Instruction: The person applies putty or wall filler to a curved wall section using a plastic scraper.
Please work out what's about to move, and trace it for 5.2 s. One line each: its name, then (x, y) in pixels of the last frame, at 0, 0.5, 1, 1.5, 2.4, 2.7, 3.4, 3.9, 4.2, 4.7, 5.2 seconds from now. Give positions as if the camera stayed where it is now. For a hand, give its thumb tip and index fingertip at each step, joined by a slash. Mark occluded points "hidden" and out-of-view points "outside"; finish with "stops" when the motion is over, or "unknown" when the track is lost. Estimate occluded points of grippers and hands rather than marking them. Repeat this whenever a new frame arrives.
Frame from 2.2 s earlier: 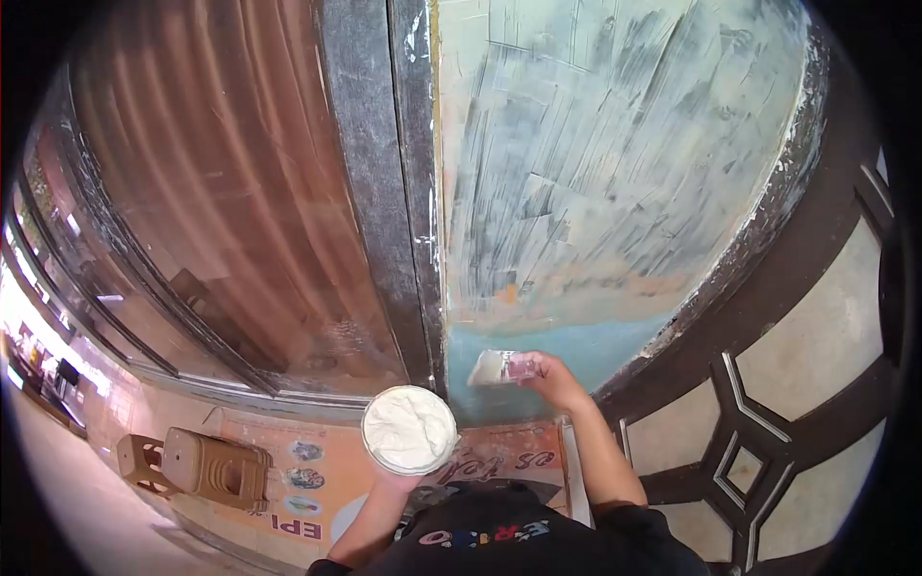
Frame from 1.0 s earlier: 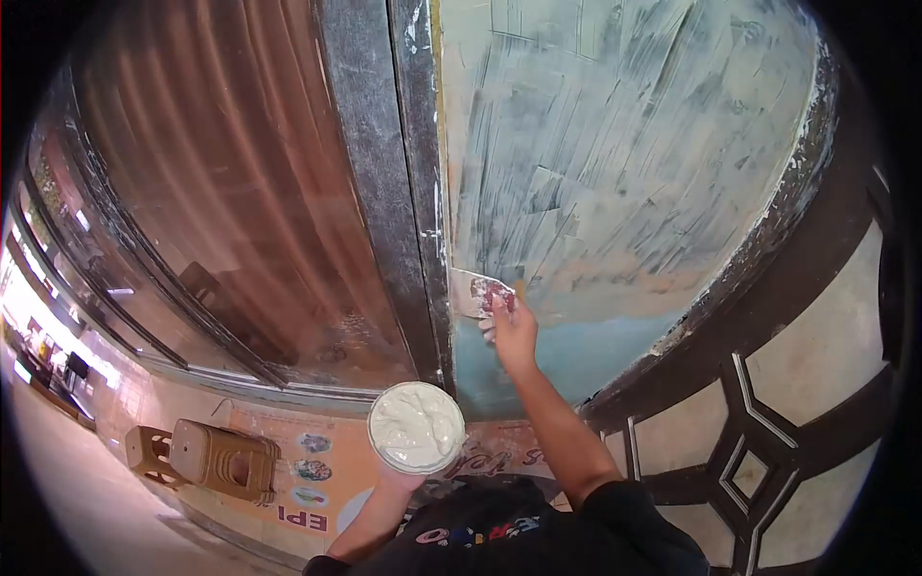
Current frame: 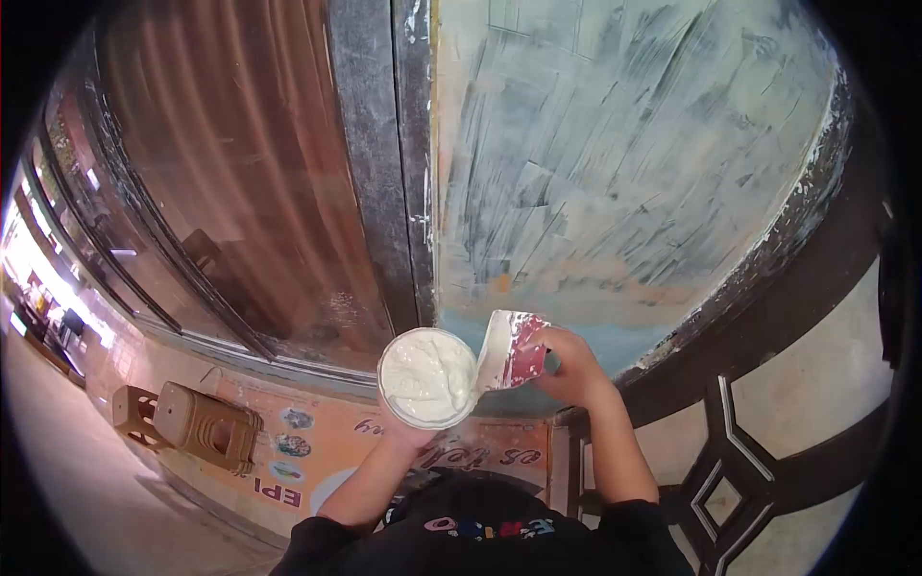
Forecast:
round tub of white putty: (428, 379) (475, 361) (515, 390) (519, 406) (442, 376) (439, 368) (414, 397) (421, 406) (421, 408) (421, 408) (412, 409)
red plastic scraper: (513, 350) (542, 369) (568, 377) (560, 387) (509, 333) (504, 332) (525, 204) (499, 183) (478, 274) (513, 122) outside
left hand: (389, 361)/(432, 340) (427, 352)/(473, 320) (468, 378)/(518, 348) (476, 398)/(520, 368) (397, 361)/(442, 337) (397, 349)/(442, 330) (377, 384)/(413, 365) (382, 393)/(418, 374) (387, 396)/(421, 377) (383, 395)/(419, 374) (370, 395)/(410, 374)
right hand: (532, 369)/(526, 347) (562, 383)/(557, 364) (582, 391)/(582, 378) (576, 398)/(572, 386) (527, 349)/(528, 373) (526, 340)/(537, 373) (550, 221)/(574, 220) (531, 208)/(557, 202) (504, 279)/(520, 273) (557, 118)/(584, 115) unknown

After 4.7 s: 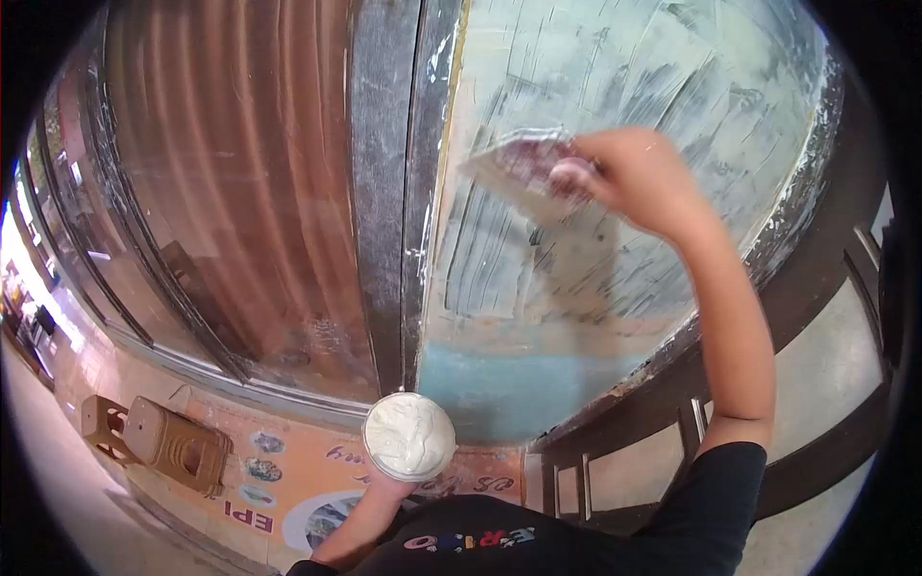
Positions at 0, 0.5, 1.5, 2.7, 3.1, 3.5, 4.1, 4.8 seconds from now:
round tub of white putty: (409, 436) (401, 438) (451, 430) hidden hidden hidden hidden (404, 400)
red plastic scraper: (523, 170) (687, 2) (696, 100) hidden outside hidden hidden (534, 248)
left hand: (371, 423)/(406, 403) (359, 424)/(398, 403) (408, 414)/(451, 394) unknown
right hand: (564, 170)/(586, 167) outside (727, 102)/(730, 105) unknown

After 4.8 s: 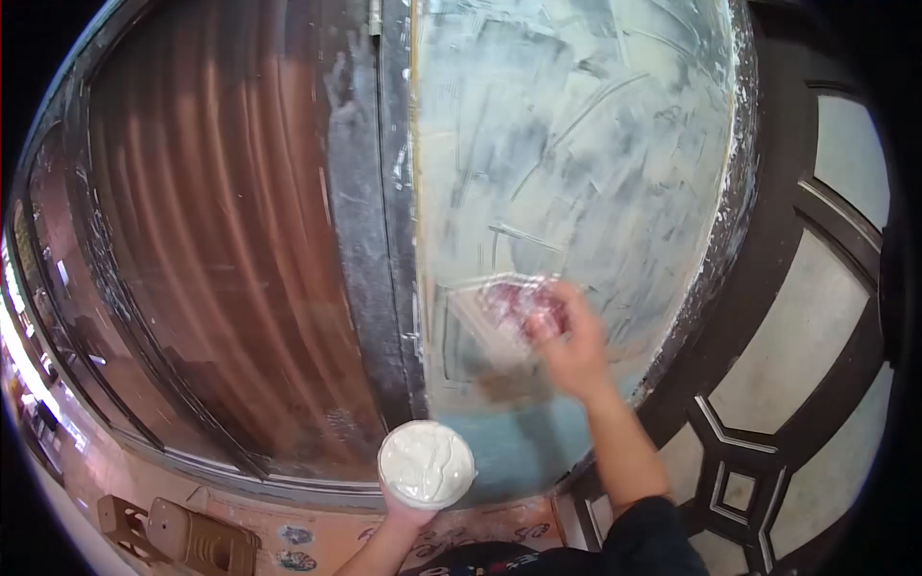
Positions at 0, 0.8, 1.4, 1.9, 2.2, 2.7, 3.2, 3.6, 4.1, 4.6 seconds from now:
round tub of white putty: (426, 464) (561, 419) (560, 417) (557, 420) (553, 424) (562, 415) (557, 431) (571, 427) (582, 419) (579, 409)
red plastic scraper: (507, 312) (615, 363) (594, 368) (728, 212) (734, 67) (721, 103) (717, 97) (705, 101) (692, 259) (595, 383)
left hand: (390, 453)/(425, 433) (527, 413)/(558, 389) (523, 412)/(552, 384) (520, 412)/(551, 386) (518, 415)/(546, 391) (529, 410)/(556, 385) (523, 425)/(548, 400) (540, 420)/(564, 398) (553, 410)/(578, 388) (545, 397)/(571, 372)
right hand: (538, 311)/(539, 290) (641, 359)/(642, 357) (611, 353)/(606, 355) (745, 232)/(742, 217) (741, 96)/(741, 77) (732, 126)/(728, 107) (728, 118)/(720, 98) (713, 132)/(705, 114) (705, 274)/(702, 254) (613, 384)/(600, 365)

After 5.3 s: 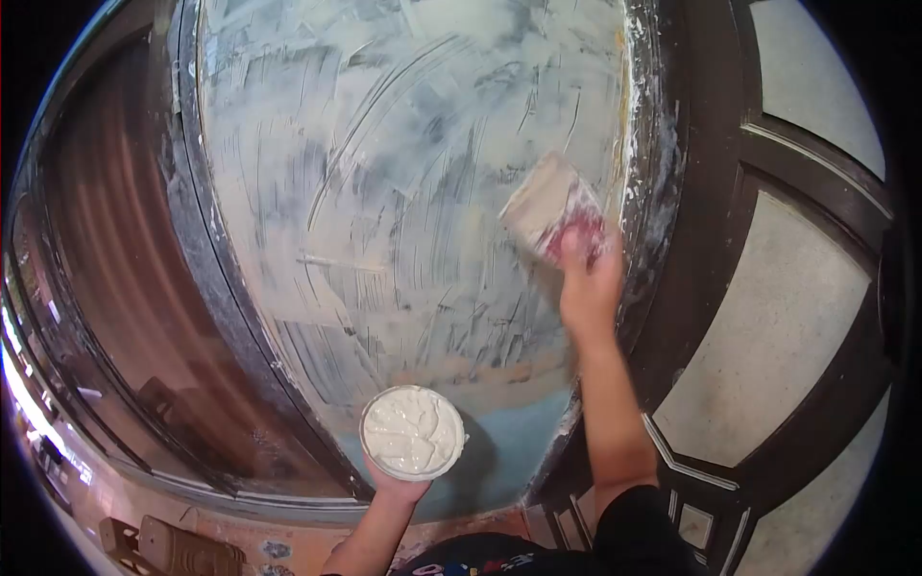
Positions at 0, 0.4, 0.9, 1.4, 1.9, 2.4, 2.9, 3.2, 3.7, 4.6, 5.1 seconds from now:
round tub of white putty: (412, 433) (406, 442) (418, 444) (435, 450) (440, 462) (446, 474) (439, 477) (437, 478) (440, 484) (433, 457) (387, 456)
red plastic scraper: (555, 213) (519, 132) (558, 73) (597, 144) (582, 119) (558, 357) (543, 295) (530, 394) (547, 374) (468, 441) (403, 437)
left hand: (368, 424)/(407, 398) (364, 430)/(400, 405) (376, 431)/(415, 409) (395, 436)/(434, 416) unknown
right hand: (564, 235)/(572, 213) (542, 155)/(524, 134) (578, 107)/(560, 85) (610, 181)/(600, 159) (598, 161)/(581, 140) (563, 379)/(559, 369) (541, 325)/(534, 316) (531, 417)/(522, 406) (562, 379)/(563, 369) (496, 448)/(483, 436) (422, 447)/(424, 443)

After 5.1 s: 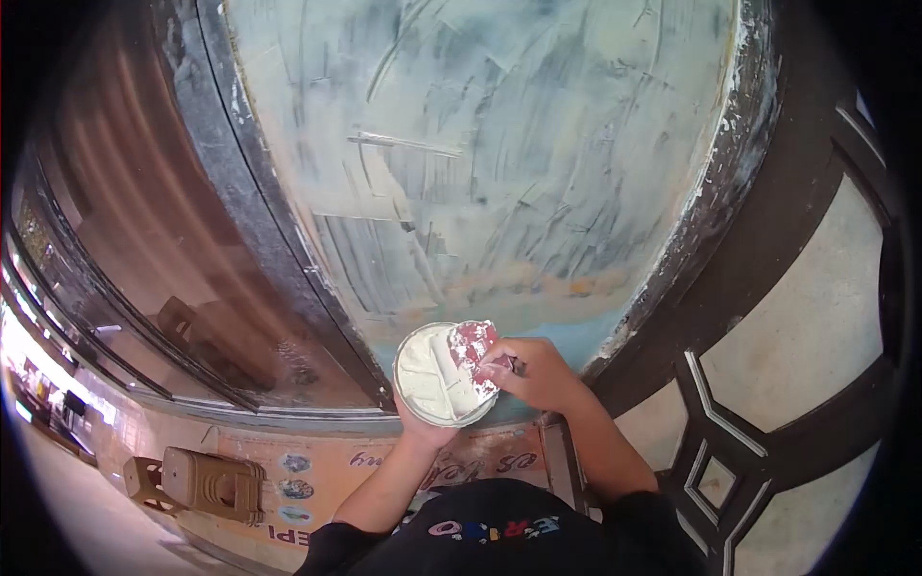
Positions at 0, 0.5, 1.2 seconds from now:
round tub of white putty: (441, 377) (414, 387) (463, 368)
red plastic scraper: (465, 357) (455, 354) (536, 359)
left hand: (403, 360)/(444, 333) (382, 362)/(422, 341) (421, 354)/(463, 330)
right hand: (488, 370)/(488, 364) (478, 362)/(487, 329) (551, 363)/(552, 355)

